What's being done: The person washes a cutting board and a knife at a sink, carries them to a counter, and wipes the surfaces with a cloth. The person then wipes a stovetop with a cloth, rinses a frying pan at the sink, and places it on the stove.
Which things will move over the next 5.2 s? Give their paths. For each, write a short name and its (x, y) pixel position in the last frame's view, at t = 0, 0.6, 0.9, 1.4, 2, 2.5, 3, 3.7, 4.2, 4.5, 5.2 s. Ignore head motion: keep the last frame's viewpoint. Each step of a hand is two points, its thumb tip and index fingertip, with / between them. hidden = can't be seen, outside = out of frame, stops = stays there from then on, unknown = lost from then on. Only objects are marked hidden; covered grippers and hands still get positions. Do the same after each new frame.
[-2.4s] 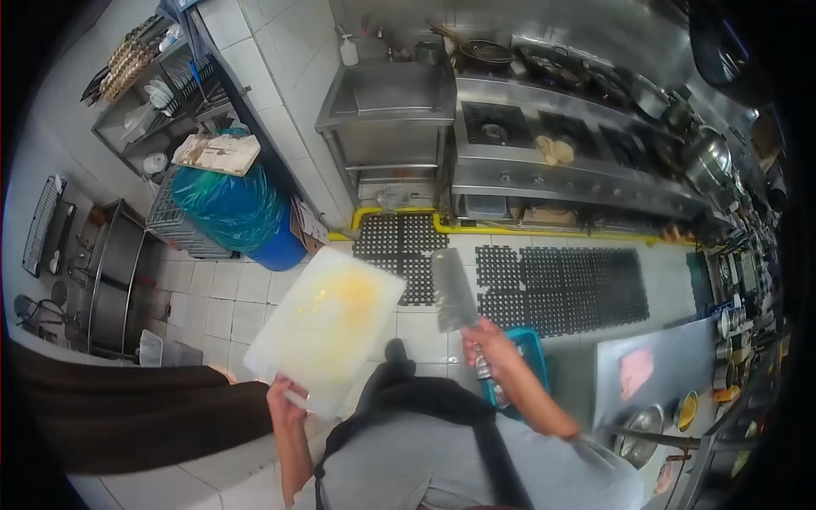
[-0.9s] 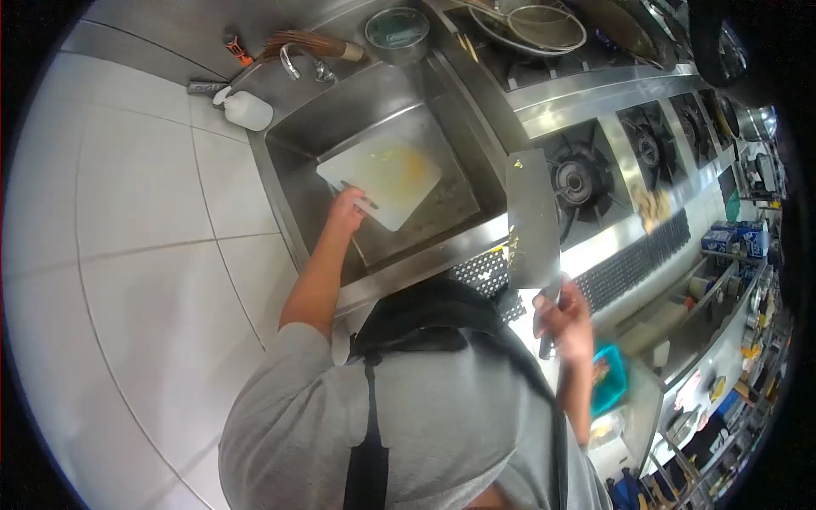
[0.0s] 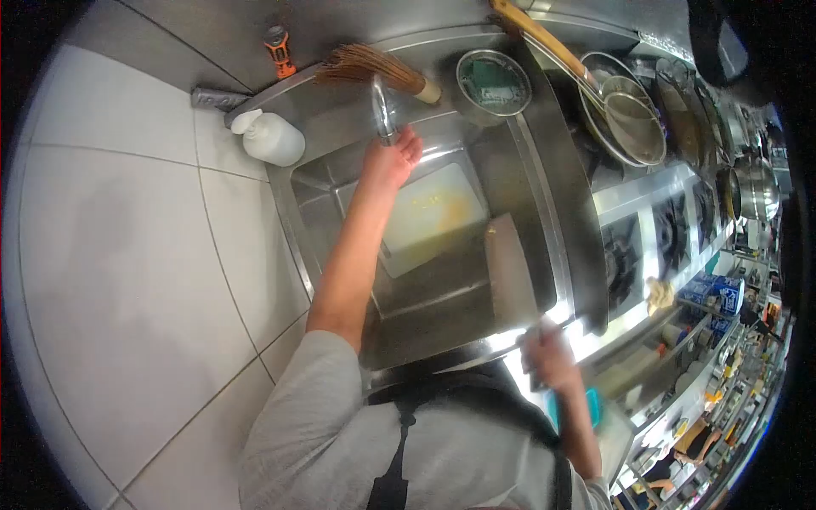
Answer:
white plastic cutting board: (427, 217) (427, 217) (427, 217) (427, 217) (425, 214) (426, 215) (429, 214) (472, 202) (445, 232) (456, 216) (425, 210)
steel cleaver: (513, 283) (434, 218) (430, 219) (401, 187) (508, 268) (537, 287) (645, 268) (637, 276) (639, 266) stops
left hand: (388, 125)/(402, 130) (419, 152)/(431, 153) (421, 184)/(404, 162) (412, 205)/(418, 190) (385, 228)/(371, 232) (381, 250)/(368, 251) (374, 251)/(370, 249) (410, 208)/(411, 205) (385, 250)/(387, 235) (401, 238)/(402, 228) (407, 253)/(401, 235)
right hand: (521, 339)/(522, 333) (431, 242)/(430, 237) (443, 257)/(437, 249) (444, 219)/(437, 207) (550, 316)/(545, 296) (582, 345)/(574, 328) (639, 316)/(646, 303) (625, 302)/(639, 293) (653, 286)/(668, 274) (592, 187)/(595, 156) (499, 81)/(492, 59)

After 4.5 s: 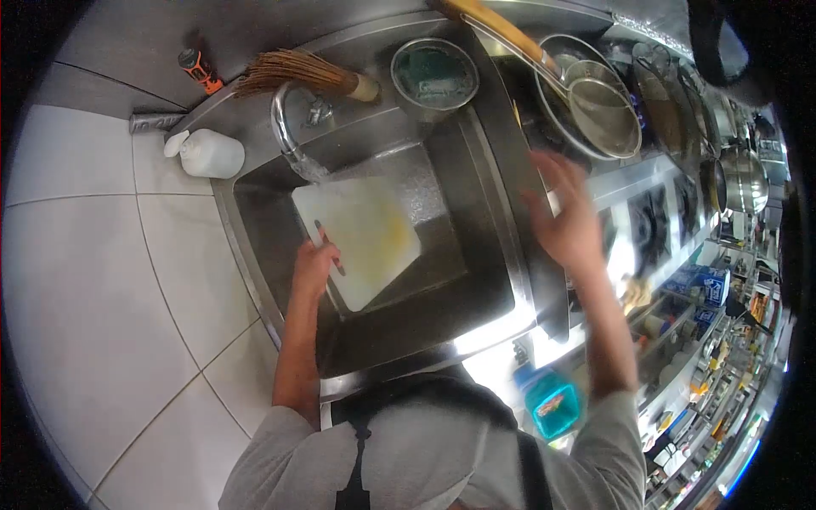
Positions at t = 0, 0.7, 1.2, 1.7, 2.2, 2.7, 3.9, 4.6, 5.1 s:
white plastic cutting board: (361, 237) (357, 240) (363, 246) (364, 227) (360, 250) (364, 263) (347, 247) (369, 209) (385, 199)
gray-white dish sponge: hidden hidden (436, 172) (345, 251) (403, 232) (416, 198) (434, 221) (412, 75) (437, 82)
green scouring pad: (433, 73) (424, 67) (381, 178) (412, 100) stops
left hand: (335, 249)/(337, 238) (344, 263)/(340, 243) (349, 271)/(345, 249) (336, 282)/(331, 256) (324, 298)/(324, 261) (320, 313)/(320, 275) (311, 285)/(313, 253) (353, 211)/(352, 209) (337, 192)/(350, 187)
right hand: (537, 191)/(539, 155) (437, 73)/(430, 49) (430, 151)/(414, 130) (356, 253)/(355, 231) (403, 237)/(403, 219) (409, 205)/(410, 189) (428, 212)/(435, 194) (397, 95)/(410, 67) (319, 151)/(314, 156)

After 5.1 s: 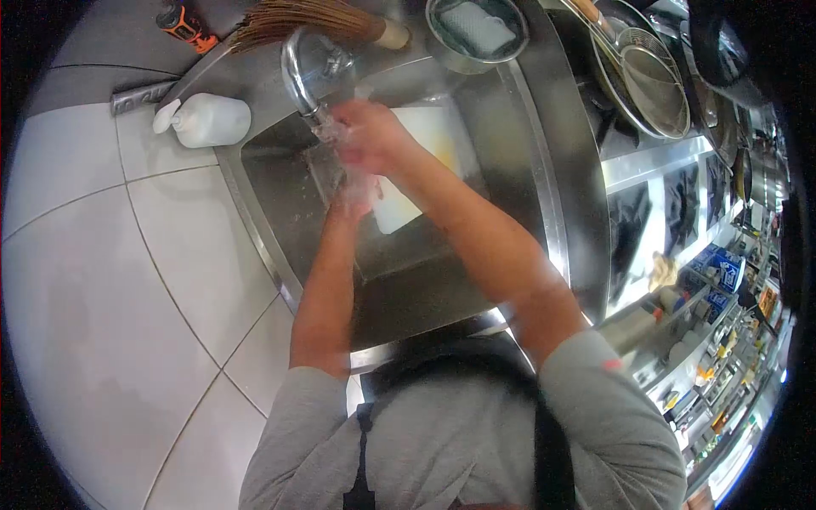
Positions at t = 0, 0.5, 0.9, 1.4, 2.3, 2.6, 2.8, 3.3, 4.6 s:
white plastic cutting board: (418, 159) (376, 213) (369, 190) (376, 204) (365, 185) (374, 196) (371, 191) (369, 152) (383, 226)
left hand: (361, 151)/(376, 145) (333, 228)/(333, 213) (334, 235)/(323, 222) (344, 196)/(342, 189) (374, 167)/(367, 149) (360, 152)/(365, 130) (371, 179)/(371, 156) (357, 181)/(361, 160) (355, 208)/(350, 211)
right hand: (341, 107)/(335, 113) (363, 157)/(379, 125) (354, 255)/(362, 202) (339, 118)/(331, 128) (320, 149)/(325, 149) (325, 152)/(328, 141) (351, 116)/(353, 124) (329, 184)/(286, 241) (633, 308)/(643, 295)

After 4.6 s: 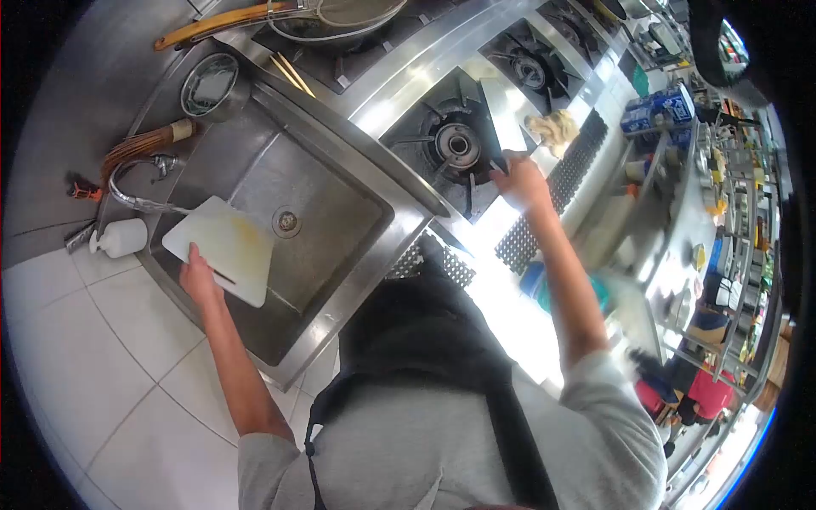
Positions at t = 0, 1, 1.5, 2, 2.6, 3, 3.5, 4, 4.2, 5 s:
white plastic cutting board: (226, 247) (319, 331) (308, 321) (304, 319) (325, 325) (334, 315) (332, 313) (328, 317) (331, 312) (326, 308)
steel cleaver: (501, 127) (361, 240) (258, 252) (362, 343) (339, 301) (311, 262) (377, 325) (408, 358) (334, 303) (279, 257)
left hand: (196, 244)/(201, 249) (322, 381)/(334, 388) (349, 359)/(349, 350) (350, 347)/(348, 346) (373, 358)/(373, 356) (384, 349)/(381, 348) (382, 350)/(380, 344) (382, 351)/(384, 339) (381, 346)/(387, 336) (377, 339)/(380, 330)
right hand: (495, 174)/(504, 155) (420, 256)/(412, 248) (278, 269)/(256, 243) (406, 339)/(372, 316) (375, 303)/(344, 286) (340, 276)/(311, 252) (411, 318)/(392, 297) (454, 335)/(419, 321) (368, 300)/(332, 289) (306, 270)/(279, 261)

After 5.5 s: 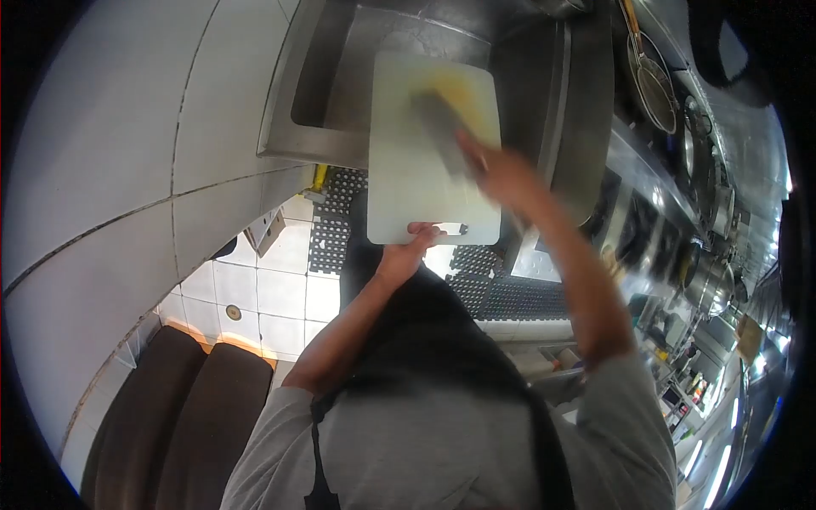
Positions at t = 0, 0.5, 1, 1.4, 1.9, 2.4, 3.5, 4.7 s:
white plastic cutting board: (433, 150) (434, 147) (436, 147) (440, 167) (454, 158) (430, 167) (434, 159) (434, 161)
steel cleaver: (446, 134) (451, 245) (446, 220) (405, 80) (613, 119) (465, 185) (509, 254) (489, 268)
left hand: (431, 229)/(431, 228) (434, 234)/(432, 232) (437, 232)/(440, 227) (440, 232)/(442, 226) (420, 258)/(443, 200) (440, 286)/(437, 278) (441, 232)/(449, 225) (438, 244)/(443, 234)
right hand: (478, 174)/(465, 135) (493, 287)/(468, 241) (494, 269)/(465, 216) (421, 108)/(407, 85) (603, 189)/(616, 117) (484, 226)/(481, 187) (537, 295)/(525, 255) (527, 304)/(507, 266)

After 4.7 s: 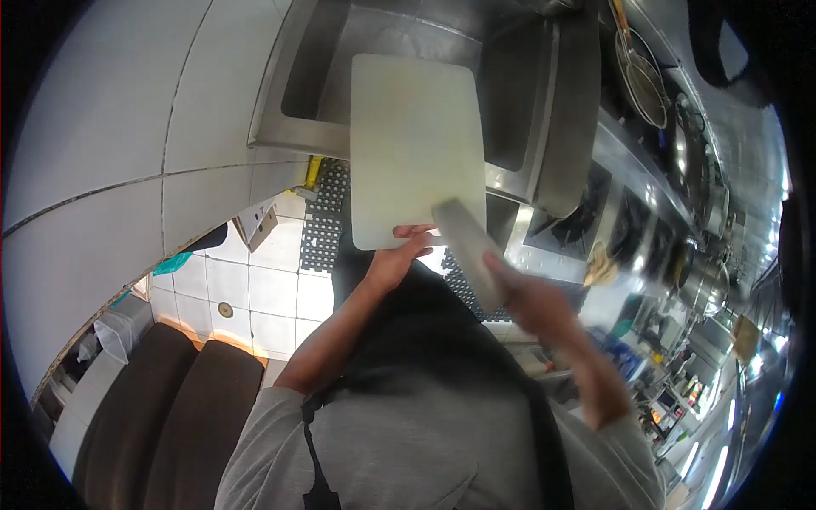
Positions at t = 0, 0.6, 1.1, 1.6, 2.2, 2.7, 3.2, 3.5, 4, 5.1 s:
white plastic cutting board: (418, 150) (416, 150) (417, 152) (417, 158) (417, 176) (417, 169) (431, 120) (448, 98) (510, 10) hidden
steel cleaver: (472, 255) (460, 225) (420, 106) (385, 78) (381, 114) (634, 235) (599, 243) (595, 246) (595, 246) hidden
left hand: (422, 233)/(428, 223) (424, 235)/(428, 225) (424, 231)/(431, 223) (428, 231)/(437, 226) (409, 248)/(415, 237) (348, 211)/(347, 201) (364, 179)/(348, 155) (361, 136)/(361, 126) outside unknown
right hand: (512, 292)/(491, 253) (505, 266)/(480, 217) (443, 142)/(434, 102) (405, 105)/(394, 75) (411, 148)/(396, 113) (618, 264)/(621, 259) (587, 261)/(606, 254) (610, 247)/(630, 242) (588, 62)/(580, 50) unknown

